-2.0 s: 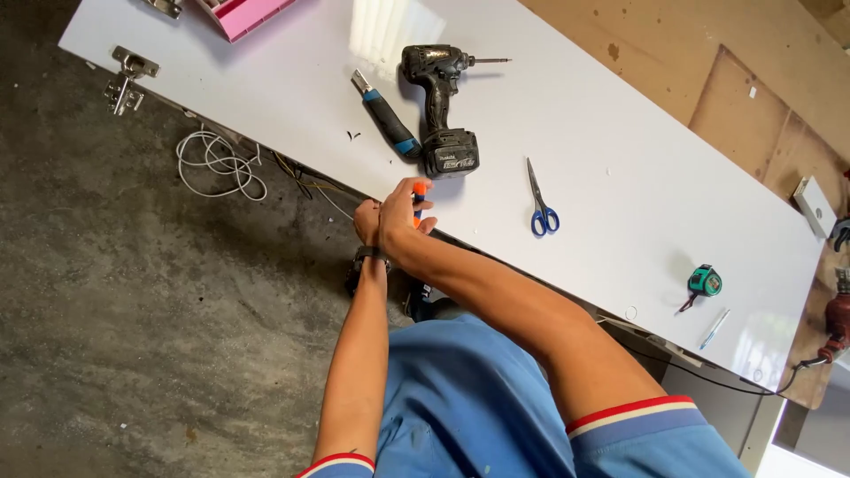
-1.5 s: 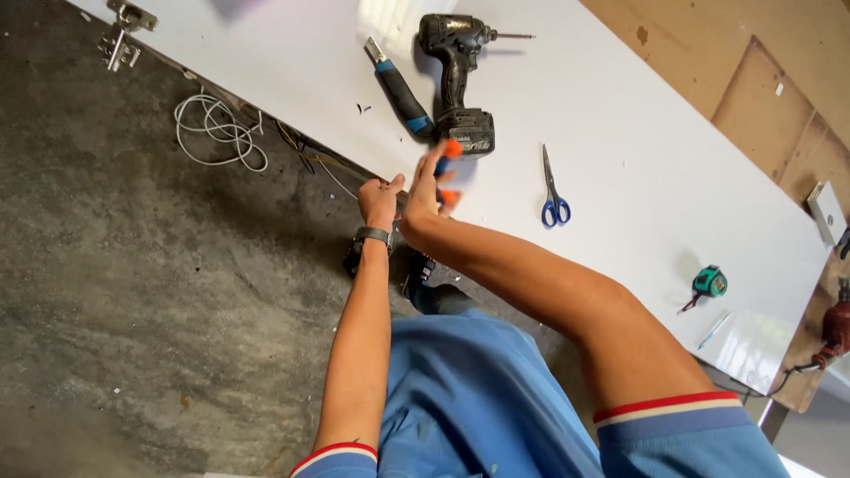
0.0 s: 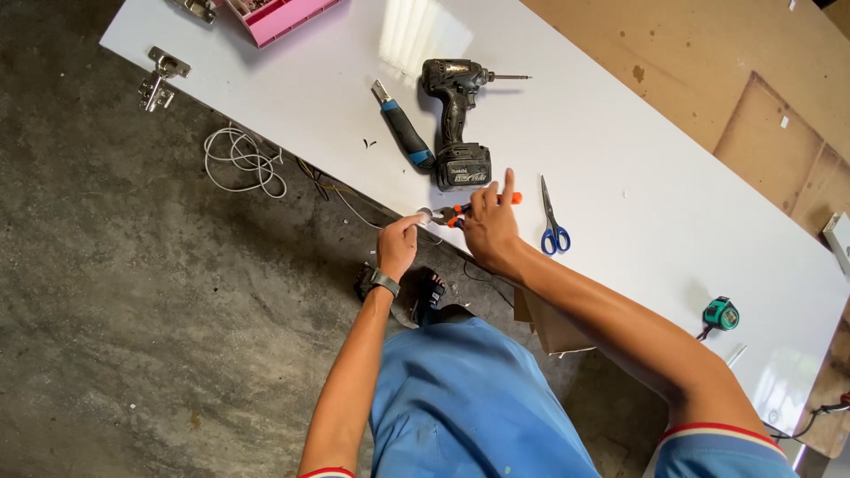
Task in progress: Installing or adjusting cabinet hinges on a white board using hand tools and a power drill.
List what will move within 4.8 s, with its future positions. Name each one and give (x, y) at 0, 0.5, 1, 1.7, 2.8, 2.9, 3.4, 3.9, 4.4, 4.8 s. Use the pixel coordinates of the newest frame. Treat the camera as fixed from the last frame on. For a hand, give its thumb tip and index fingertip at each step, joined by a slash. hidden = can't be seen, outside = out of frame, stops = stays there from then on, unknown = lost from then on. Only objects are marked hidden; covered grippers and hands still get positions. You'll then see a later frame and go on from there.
orange and blue pliers: (465, 212) (420, 189) (414, 192) (439, 214) (448, 193) (443, 206) (468, 253) (491, 231) (501, 202) (495, 205)
left hand: (417, 229)/(426, 218) (426, 169)/(425, 164) (411, 145)/(430, 154) (424, 225)/(417, 222) (414, 243)/(407, 217) (414, 247)/(404, 216) (411, 233)/(391, 217) (410, 239)/(415, 213) (419, 234)/(413, 236) (408, 248)/(415, 243)
right hand: (469, 224)/(480, 217) (469, 223)/(468, 208) (469, 229)/(470, 216) (456, 223)/(458, 213) (459, 223)/(458, 210) (463, 231)/(461, 218) (495, 276)/(488, 268) (518, 270)/(508, 245) (496, 238)/(514, 220) (457, 261)/(458, 237)

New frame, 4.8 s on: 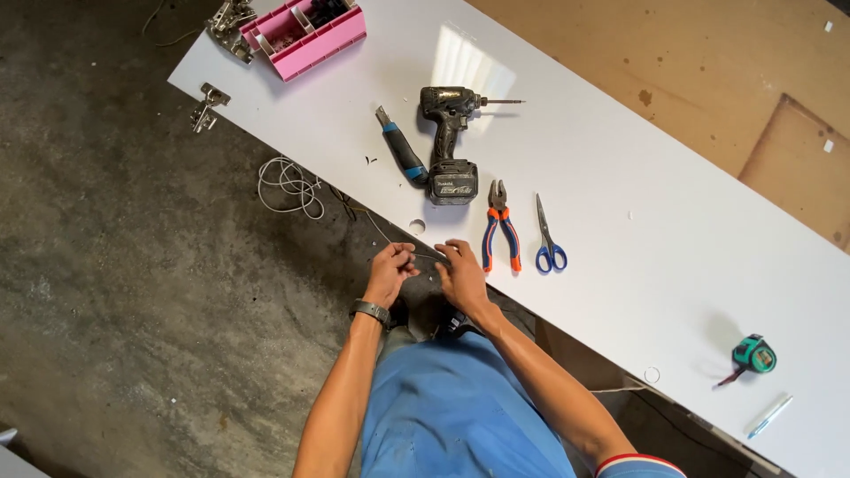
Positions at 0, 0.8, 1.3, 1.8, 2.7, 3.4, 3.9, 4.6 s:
orange and blue pliers: (499, 223) (499, 223) (499, 223) (499, 223) (498, 219) (431, 224) (413, 216) (415, 226)
left hand: (401, 252)/(408, 248) (418, 225)/(419, 219) (413, 225)/(412, 223) (423, 231)/(420, 228) (435, 238)/(407, 227) (441, 239)/(435, 235) (440, 238)/(432, 235) (438, 237)/(429, 231)
right hand: (444, 265)/(447, 242) (504, 262)/(519, 242) (505, 261)/(519, 241) (506, 260)/(521, 240) (495, 250)/(521, 228) (432, 241)/(425, 223) (404, 217)/(432, 223) (418, 221)/(434, 224)

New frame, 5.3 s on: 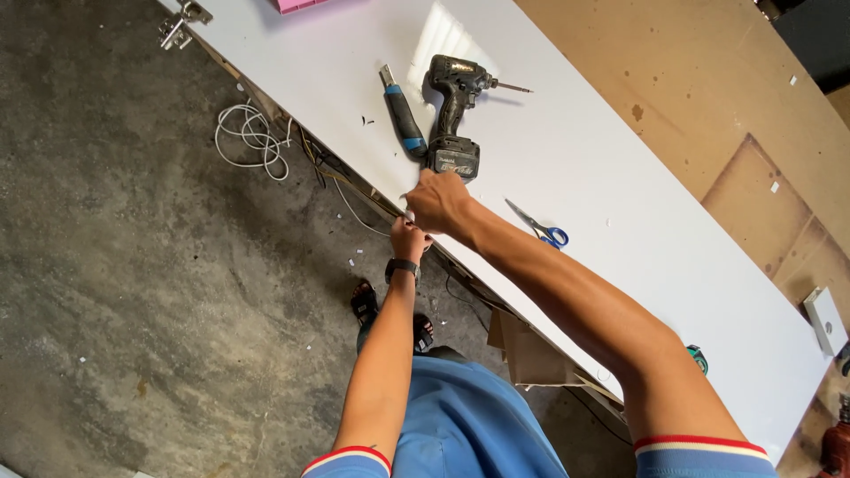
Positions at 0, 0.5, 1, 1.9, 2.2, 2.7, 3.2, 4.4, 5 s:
orange and blue pliers: hidden hidden hidden (462, 213) (521, 230) (518, 257) (527, 233) (534, 147) (523, 146)
small black plastic piece: hidden hidden hidden hidden hidden hidden outside (565, 99) (538, 97)
left hand: (432, 230)/(418, 218) (426, 222)/(416, 217) (425, 224)/(415, 221) (427, 218)/(378, 199) (421, 218)/(402, 195) outside outside (561, 104)/(567, 92) (537, 101)/(539, 92)
right hand: (419, 206)/(432, 207) (422, 209)/(436, 206) (411, 209)/(428, 204) (465, 243)/(473, 211) (517, 263)/(544, 240) (507, 267)/(493, 276) (504, 250)/(492, 247) (519, 200)/(524, 168) (525, 204)/(540, 152)

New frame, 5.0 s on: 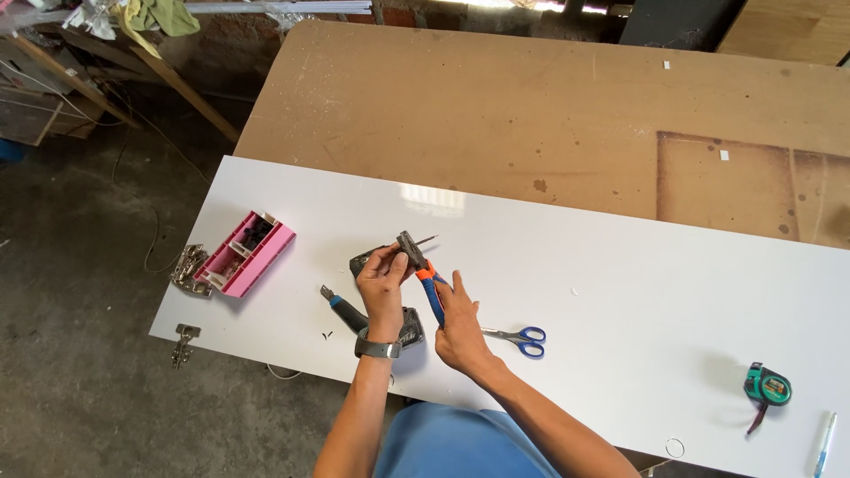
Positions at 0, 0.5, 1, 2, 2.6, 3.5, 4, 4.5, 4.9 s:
orange and blue pliers: (428, 279) (431, 279) (420, 272) (431, 256) (423, 251) (433, 250) (426, 251) stops
small black plastic piece: (402, 251) (408, 251) (396, 250) (411, 240) (401, 227) stops
left hand: (402, 255)/(402, 246) (402, 254)/(401, 251) (397, 251)/(398, 252) (407, 233)/(409, 230) (395, 230)/(399, 223) (397, 227)/(403, 223) (401, 226)/(403, 220) (399, 230)/(401, 222) (395, 231)/(401, 222)
right hand: (451, 329)/(438, 282) (449, 328)/(434, 287) (446, 321)/(428, 281) (448, 302)/(447, 254) (437, 297)/(436, 260) (434, 299)/(425, 275) (446, 297)/(433, 245) stops

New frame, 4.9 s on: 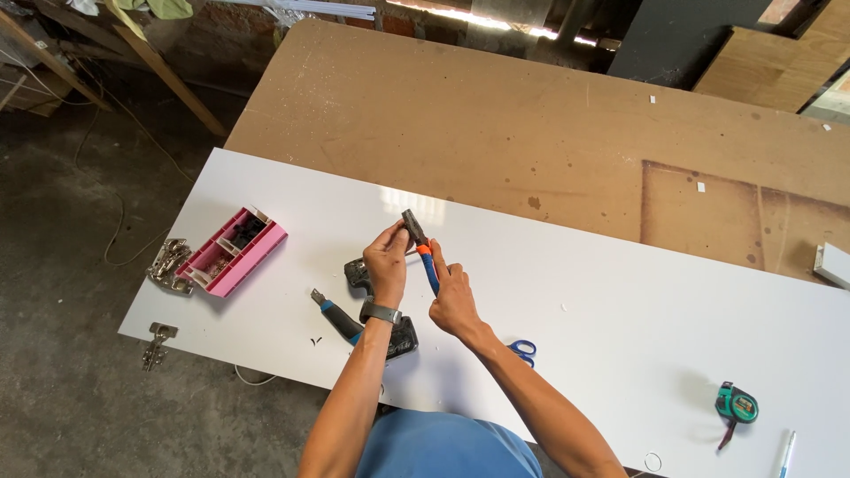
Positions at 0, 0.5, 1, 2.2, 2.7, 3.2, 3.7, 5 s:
orange and blue pliers: (425, 252) (437, 254) (447, 332) (430, 337) stops
black and blue utility knife: (339, 319) (339, 319) (339, 319) (339, 319) (322, 302) (466, 349) (448, 341) (434, 342)
small black plastic piece: (406, 227) (406, 233) (421, 318) (308, 367) (286, 355) (411, 333) (418, 327) (415, 327)
left hand: (400, 229)/(405, 221) (402, 233)/(407, 233) (413, 308)/(419, 317) (305, 367)/(311, 364) (294, 362)/(289, 353) (423, 334)/(418, 331) (414, 326)/(411, 320) (413, 328)/(410, 324)
right hand: (446, 299)/(437, 242) (442, 307)/(437, 250) (448, 365)/(461, 323) (402, 351)/(386, 330) (341, 322)/(350, 299) (466, 343)/(462, 354) (446, 349)/(448, 347) (435, 354)/(443, 350)

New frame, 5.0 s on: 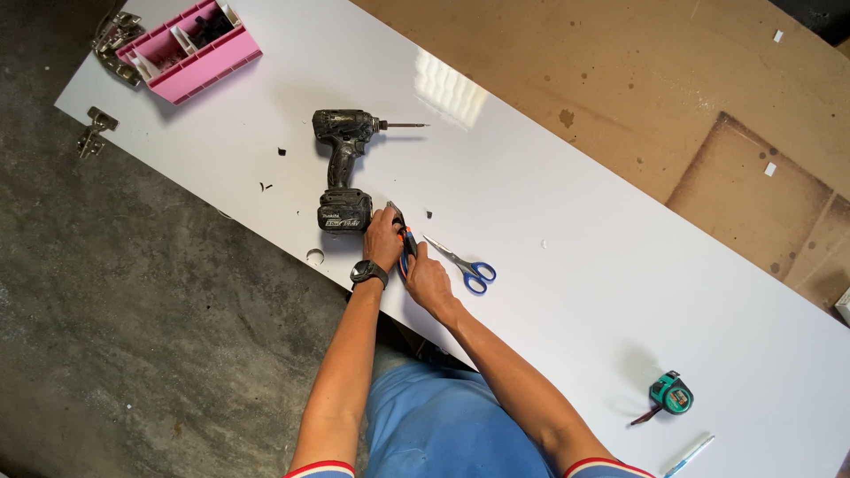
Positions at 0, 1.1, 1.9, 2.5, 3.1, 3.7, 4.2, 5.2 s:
orange and blue pliers: (402, 239) (402, 239) (402, 239) (402, 239) (402, 239) (404, 253) (416, 253) (407, 338)
black and blue utility knife: (410, 244) (406, 243) (406, 235) (407, 237) (424, 239) (471, 258) stops
small black plastic piece: (397, 223) (394, 219) (395, 217) (394, 213) (390, 218) (379, 242) (386, 261) (375, 269)
left hand: (395, 223)/(393, 219) (395, 222)/(392, 215) (395, 218)/(393, 212) (393, 218)/(390, 213) (394, 219)/(391, 212) (379, 243)/(379, 238) (383, 264)/(385, 264) (373, 272)/(364, 265)
right hand: (409, 256)/(419, 255) (408, 255)/(417, 255) (402, 246)/(413, 245) (408, 253)/(418, 252) (421, 248)/(428, 249) (397, 292)/(420, 264) (419, 295)/(406, 274) (426, 362)/(395, 321)

